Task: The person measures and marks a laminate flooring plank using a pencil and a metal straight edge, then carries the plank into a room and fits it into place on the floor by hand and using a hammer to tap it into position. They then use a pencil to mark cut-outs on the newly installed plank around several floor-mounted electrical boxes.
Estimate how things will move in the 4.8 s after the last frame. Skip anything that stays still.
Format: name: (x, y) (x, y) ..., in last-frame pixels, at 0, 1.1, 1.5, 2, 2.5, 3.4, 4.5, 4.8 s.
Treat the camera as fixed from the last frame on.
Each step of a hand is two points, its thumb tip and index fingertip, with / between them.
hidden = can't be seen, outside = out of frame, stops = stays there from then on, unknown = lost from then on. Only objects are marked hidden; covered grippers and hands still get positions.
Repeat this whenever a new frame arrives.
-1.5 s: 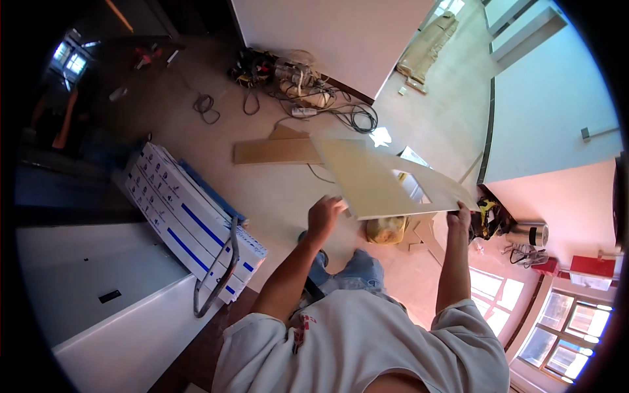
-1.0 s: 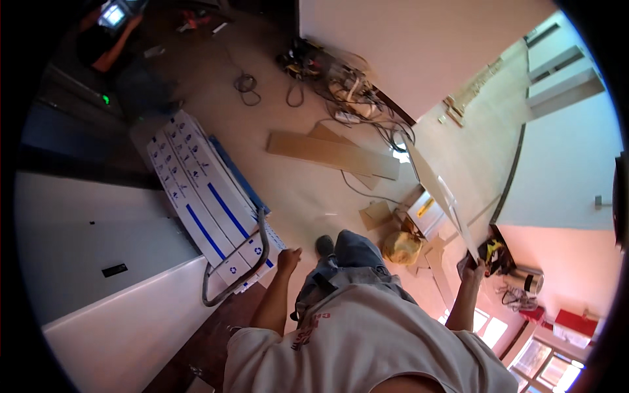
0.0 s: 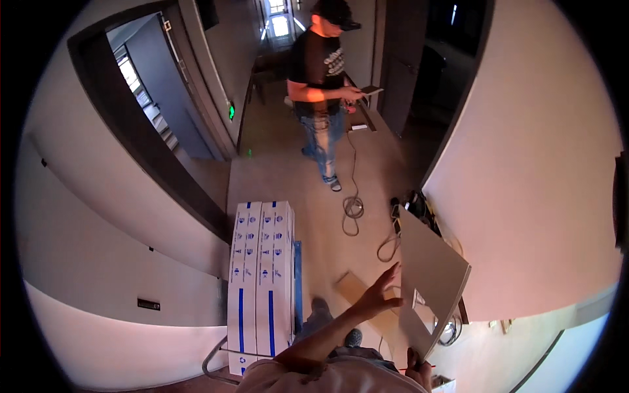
laminate plank with square cut-out: (430, 277) (277, 73) (222, 82) (158, 121) (125, 151) (110, 148) (116, 119) (116, 117)
red pencil: (418, 367) hidden hidden (281, 130) (226, 142) (163, 133) (140, 124) (139, 119)
left hand: (402, 298)/(396, 267) (263, 87)/(263, 88) (215, 92)/(213, 93) (156, 125)/(155, 128) (124, 149)/(121, 155) (104, 147)/(103, 152) (107, 122)/(108, 121) (106, 121)/(108, 121)
right hand: (412, 357)/(412, 351) (367, 104)/(365, 110) (326, 88)/(326, 91) (275, 126)/(276, 128) (220, 144)/(223, 146) (162, 133)/(164, 135) (139, 126)/(139, 128) (136, 123)/(137, 124)

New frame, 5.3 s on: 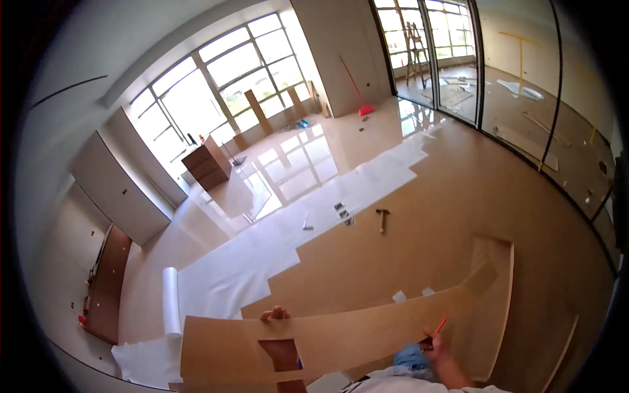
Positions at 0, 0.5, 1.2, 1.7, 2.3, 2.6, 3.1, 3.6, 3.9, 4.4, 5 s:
laminate plank with square cut-out: (339, 339) (359, 256) (370, 184) (362, 171) (366, 190) (367, 198) (360, 200) (372, 196) (381, 194) (390, 191) (390, 191)
red pencil: (440, 326) (422, 226) (370, 164) (361, 159) (386, 213) (385, 217) (403, 208) (413, 206) (416, 204) (421, 190) (421, 190)
claw hammer: (382, 219) (382, 219) (382, 219) (382, 219) (382, 219) (389, 218) (407, 208) (418, 208) (420, 206) (417, 195) (417, 195)
left hand: (259, 323)/(269, 315) (348, 303)/(348, 307) (342, 186)/(339, 191) (330, 170)/(325, 176) (339, 191)/(336, 196) (345, 198)/(342, 203) (338, 201)/(335, 206) (342, 202)/(340, 207) (353, 195)/(350, 199) (364, 194)/(362, 198) (364, 195)/(361, 199)
right hand: (428, 328)/(428, 329) (413, 244)/(414, 245) (367, 188)/(370, 191) (355, 178)/(356, 182) (388, 225)/(392, 227) (387, 227)/(393, 228) (406, 214)/(410, 216) (418, 212)/(422, 214) (419, 213)/(424, 212) (408, 188)/(406, 191) (407, 187)/(405, 190)

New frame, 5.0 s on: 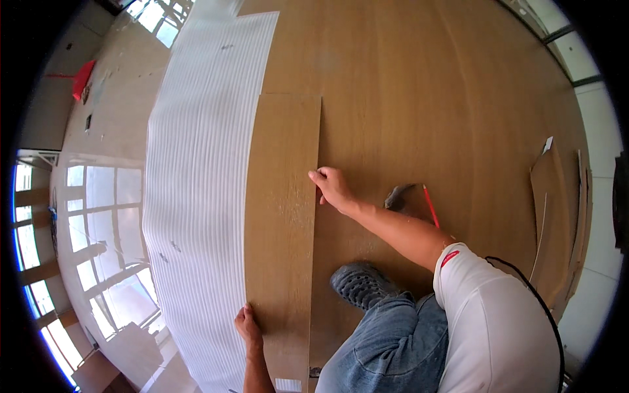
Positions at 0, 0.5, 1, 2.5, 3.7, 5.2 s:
laminate plank with square cut-out: (282, 228) (283, 226) (286, 219) (302, 228) (306, 217) (297, 255)
claw hammer: (398, 198) (398, 198) (398, 198) (398, 198) (229, 88) (232, 164)
left hand: (246, 304)/(254, 315) (246, 307)/(256, 316) (251, 301)/(258, 308) (279, 303)/(260, 304) (280, 305)/(263, 307) (279, 299)/(263, 301)
right hand: (311, 172)/(313, 182) (313, 170)/(315, 182) (312, 172)/(325, 184) (402, 172)/(404, 160) (228, 97)/(228, 99) (233, 159)/(228, 152)

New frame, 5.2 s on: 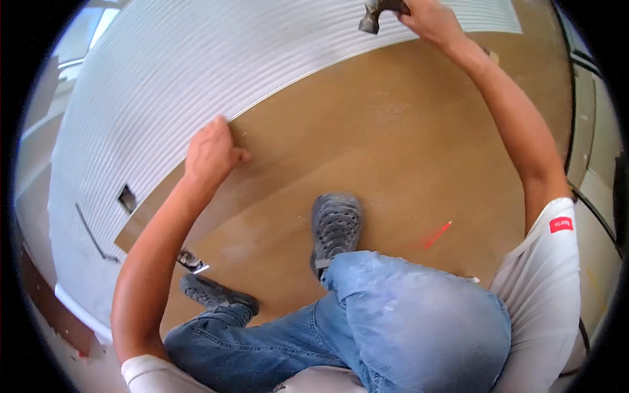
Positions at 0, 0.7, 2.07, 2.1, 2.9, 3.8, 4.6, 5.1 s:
laminate plank with square cut-out: (305, 130) (217, 184) (199, 199) (198, 199) (194, 194) stops
claw hammer: (403, 14) (408, 164) hidden hidden hidden hidden hidden (251, 281)
left hand: (240, 150)/(221, 135) (135, 271)/(130, 265) (143, 231)/(124, 222) (142, 231)/(124, 223) (163, 233)/(134, 231) (176, 227)/(162, 222) (161, 220)/(156, 213) (151, 229)/(155, 214)
right hand: (402, 12)/(404, 4) (404, 168)/(412, 157) (201, 168)/(187, 154) (202, 169)/(186, 154) (207, 175)/(188, 153) stops

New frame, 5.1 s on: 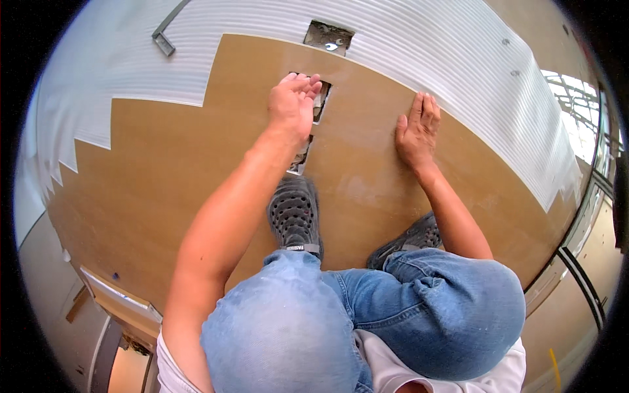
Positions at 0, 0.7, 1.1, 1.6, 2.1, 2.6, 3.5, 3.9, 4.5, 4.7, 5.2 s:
left hand: (304, 78)/(297, 74) (285, 129)/(286, 115) (286, 128)/(289, 115) (261, 115)/(260, 111) (276, 120)/(276, 112) (268, 127)/(262, 124) (279, 95)/(266, 87) (279, 92)/(264, 86) (328, 119)/(321, 106) (335, 122)/(325, 107) (345, 119)/(330, 98)

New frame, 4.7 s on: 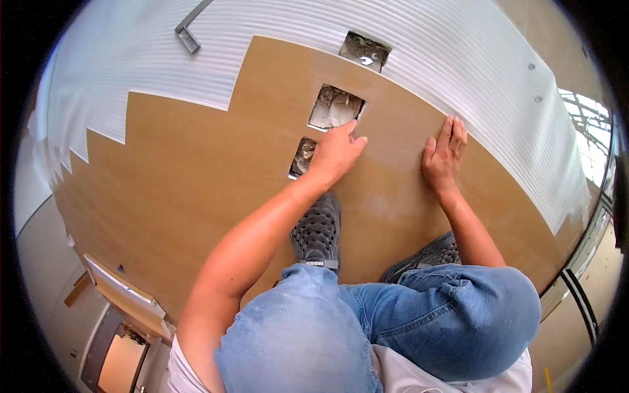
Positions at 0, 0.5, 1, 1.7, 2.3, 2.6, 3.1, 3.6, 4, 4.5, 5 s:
left hand: (364, 138)/(354, 121) (375, 136)/(359, 113) (293, 176)/(293, 160) (270, 151)/(295, 143) (267, 149)/(294, 143) (269, 144)/(296, 137) (280, 129)/(304, 123) (287, 94)/(312, 93) (330, 97)/(335, 90) (343, 93)/(342, 96) (367, 117)/(346, 101)

